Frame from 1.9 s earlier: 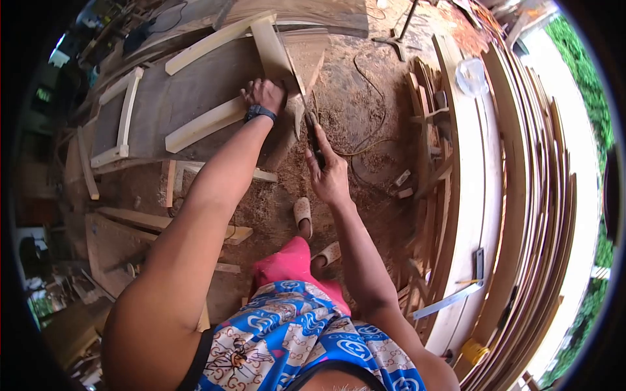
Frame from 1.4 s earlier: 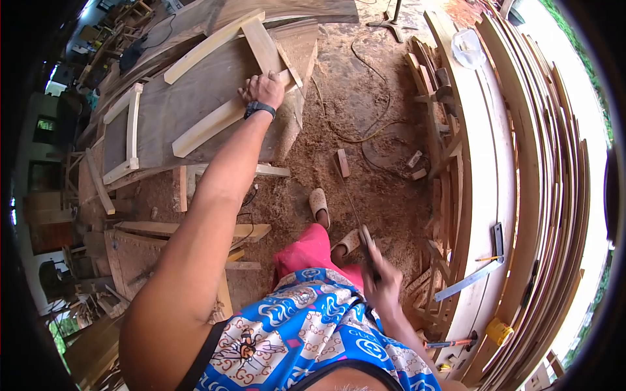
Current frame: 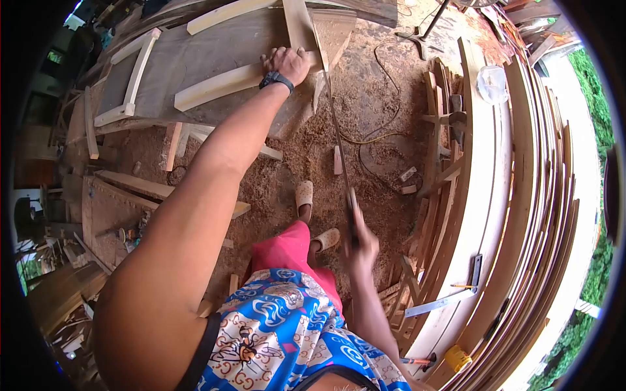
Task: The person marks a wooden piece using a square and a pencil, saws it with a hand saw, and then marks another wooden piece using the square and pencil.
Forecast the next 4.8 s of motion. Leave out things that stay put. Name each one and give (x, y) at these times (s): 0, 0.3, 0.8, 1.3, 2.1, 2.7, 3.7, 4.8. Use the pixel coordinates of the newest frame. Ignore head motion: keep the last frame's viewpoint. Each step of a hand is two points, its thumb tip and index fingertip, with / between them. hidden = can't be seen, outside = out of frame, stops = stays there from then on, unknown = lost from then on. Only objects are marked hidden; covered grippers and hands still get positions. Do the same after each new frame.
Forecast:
hand saw: (340, 152) (337, 129) (329, 107) (341, 167) (330, 109) (331, 116) (343, 227) (337, 161)
right hand: (347, 224)/(354, 203) (343, 201)/(351, 177) (331, 171)/(342, 146) (343, 245)/(353, 221) (333, 176)/(343, 153) (330, 178)/(343, 155) (342, 282)/(353, 266) (335, 235)/(348, 213)

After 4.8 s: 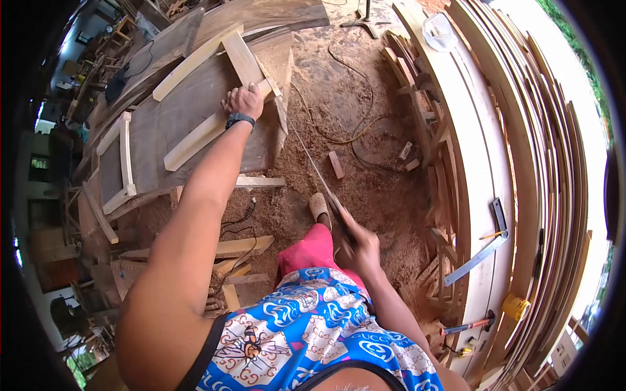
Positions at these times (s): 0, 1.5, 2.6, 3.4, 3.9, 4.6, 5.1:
hand saw: (315, 168) (340, 194) (337, 175) (508, 155) (496, 166) (505, 204) (505, 204)
wooden frame with wide crosspiece: (243, 61) (246, 64) (243, 61) (252, 88) (255, 95) (235, 100) (211, 55)
metal try square: (487, 251) (487, 251) (487, 251) (487, 251) (487, 251) (488, 253) (500, 266)
left hand: (253, 82)/(246, 90) (252, 83)/(246, 91) (251, 85)/(246, 93) (253, 122)/(246, 124) (249, 149)/(235, 129) (215, 151)/(204, 125) (136, 34)/(135, 25)
right hand: (339, 233)/(342, 209) (361, 252)/(362, 231) (353, 223)/(361, 199) (479, 206)/(494, 193) (485, 206)/(495, 200) (483, 251)/(490, 257) (484, 279)/(481, 279)

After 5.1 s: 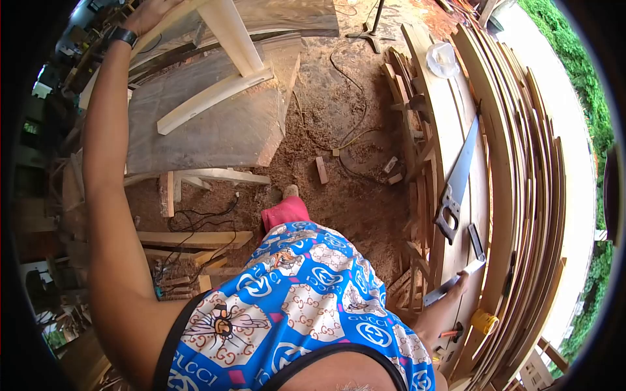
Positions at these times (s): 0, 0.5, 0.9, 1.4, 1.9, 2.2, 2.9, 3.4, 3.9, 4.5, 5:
wooden frame with wide crosspiece: (233, 37) (263, 47) (284, 51) (248, 57) (237, 64) (231, 64) (217, 74) (247, 76) (279, 84) stops
metal try square: (468, 271) (470, 249) (366, 101) (314, 103) (306, 122) (305, 124) (303, 123) (296, 106) (305, 114) (305, 108) (305, 106)
yellow pencil: hidden hidden hidden hidden hidden hidden hidden hidden (269, 139) (289, 113) (288, 111)
left hand: (185, 6)/outside (208, 11)/outside (258, 92)/(249, 94) (264, 90)/(259, 86) (261, 102)/(256, 96) (258, 104)/(256, 96) (251, 111)/(248, 99) (260, 113)/(251, 98) (268, 108)/(257, 91) (268, 103)/(256, 93) (268, 103)/(254, 95)
right hand: (450, 282)/(448, 283) (453, 251)/(458, 250) (362, 135)/(375, 117) (323, 132)/(330, 108) (346, 131)/(345, 121) (357, 144)/(357, 144) (335, 153)/(338, 149) (295, 142)/(293, 117) (265, 166)/(278, 117) (279, 123)/(284, 119) (279, 122)/(284, 118)

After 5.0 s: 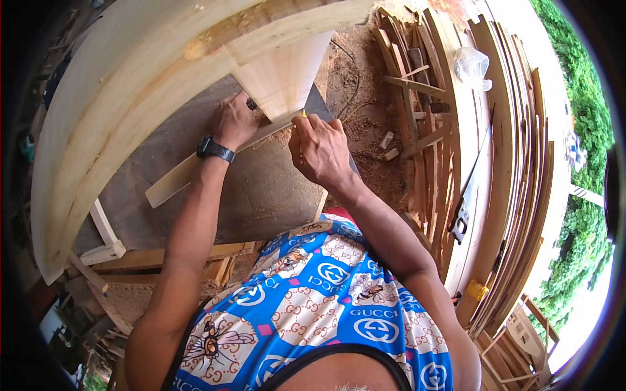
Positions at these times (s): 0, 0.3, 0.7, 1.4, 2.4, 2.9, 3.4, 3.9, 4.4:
wooden frame with wide crosspiece: (284, 76) (276, 73) (278, 67) (262, 49) (234, 83) (230, 86) (233, 96) (227, 103) (225, 104)
metal try square: (318, 104) (317, 105) (316, 100) (366, 76) (356, 111) (295, 131) (297, 152) (298, 157) (294, 160)
yellow pencil: (303, 114) (302, 120) (304, 112) (374, 125) (380, 176) (339, 174) (378, 197) (345, 168) (336, 169)
left hand: (278, 105)/(254, 91) (277, 104)/(252, 92) (266, 102)/(254, 91) (261, 120)/(240, 92) (273, 153)/(253, 149) (238, 146)/(226, 136) (267, 163)/(253, 134) (266, 176)/(252, 145) (263, 180)/(249, 149)
right hand: (296, 131)/(301, 125) (299, 136)/(305, 135) (299, 131)/(304, 128) (369, 128)/(378, 114) (372, 175)/(380, 150) (332, 186)/(334, 153) (352, 172)/(353, 154) (325, 157)/(315, 145) (314, 157)/(303, 145)

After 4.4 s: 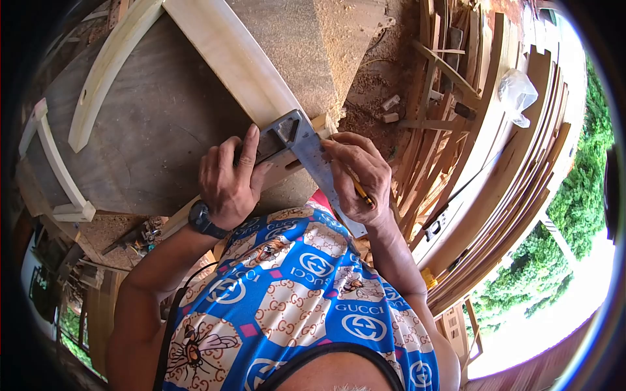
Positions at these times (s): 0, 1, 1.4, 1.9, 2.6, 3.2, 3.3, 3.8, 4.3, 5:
wooden frame with wide crosspiece: (233, 59) (230, 51) (245, 36) (256, 4) outside outside outside outside outside (199, 3)
metal try square: (308, 149) (309, 147) (342, 92) (395, 82) (345, 48) (323, 61) (316, 60) (276, 54) (268, 35) (265, 42)
yellow pencil: (358, 188) (372, 208) (379, 155) (404, 151) (381, 100) (356, 74) (349, 69) (328, 59) (285, 18) (311, 38)
left hand: (264, 161)/(254, 123) (261, 150)/(253, 113) (264, 149)/(233, 117) (251, 85)/(237, 59) (239, 75)/(246, 30) (292, 77)/(269, 60) (285, 76)/(262, 59) (238, 68)/(216, 46) (232, 49)/(212, 38) (232, 58)/(209, 52)
right hand: (336, 160)/(328, 145) (355, 185)/(352, 174) (358, 136)/(353, 137) (390, 129)/(384, 129) (362, 91)/(361, 89) (339, 76)/(340, 65) (332, 72)/(332, 60) (311, 56)/(308, 52) (280, 25)/(277, 0) (300, 28)/(294, 23)

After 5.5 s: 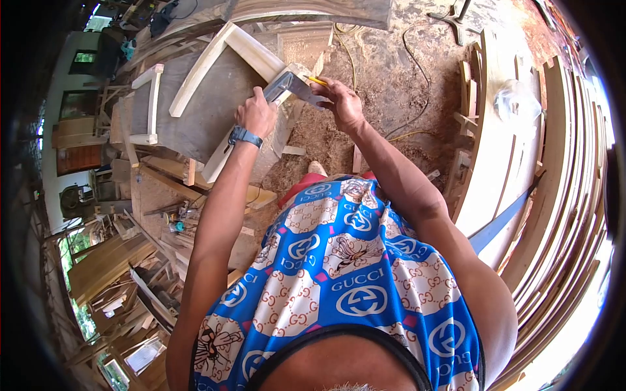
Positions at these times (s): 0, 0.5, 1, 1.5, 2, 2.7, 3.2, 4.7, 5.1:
hand saw: (497, 223) (497, 223) (497, 223) (497, 223) (497, 223) (497, 223) (497, 223) (447, 182) (372, 102)
wooden frame with wide crosspiece: (254, 54) (254, 56) (254, 58) (253, 60) (255, 62) (258, 78) (236, 57) (249, 40) (248, 37)
metal try square: (299, 88) (295, 90) (294, 92) (294, 95) (300, 101) (488, 215) (444, 313) (437, 294) (437, 294)
yellow pencil: (316, 81) (307, 87) (308, 92) (304, 88) (327, 74) (414, 270) (428, 324) hidden hidden
left hand: (274, 102)/(258, 95) (274, 103)/(255, 94) (272, 106)/(255, 98) (272, 108)/(255, 100) (277, 105)/(264, 99) (328, 113)/(328, 97) (252, 74)/(240, 69) (229, 3)/(219, 1) (259, 36)/(247, 25)
right hand: (331, 81)/(317, 78) (320, 89)/(309, 82) (314, 95)/(309, 87) (308, 92)/(303, 85) (326, 75)/(320, 67) (463, 219)/(474, 211) (437, 303)/(434, 313) (423, 265)/(424, 265) (409, 194)/(422, 178)

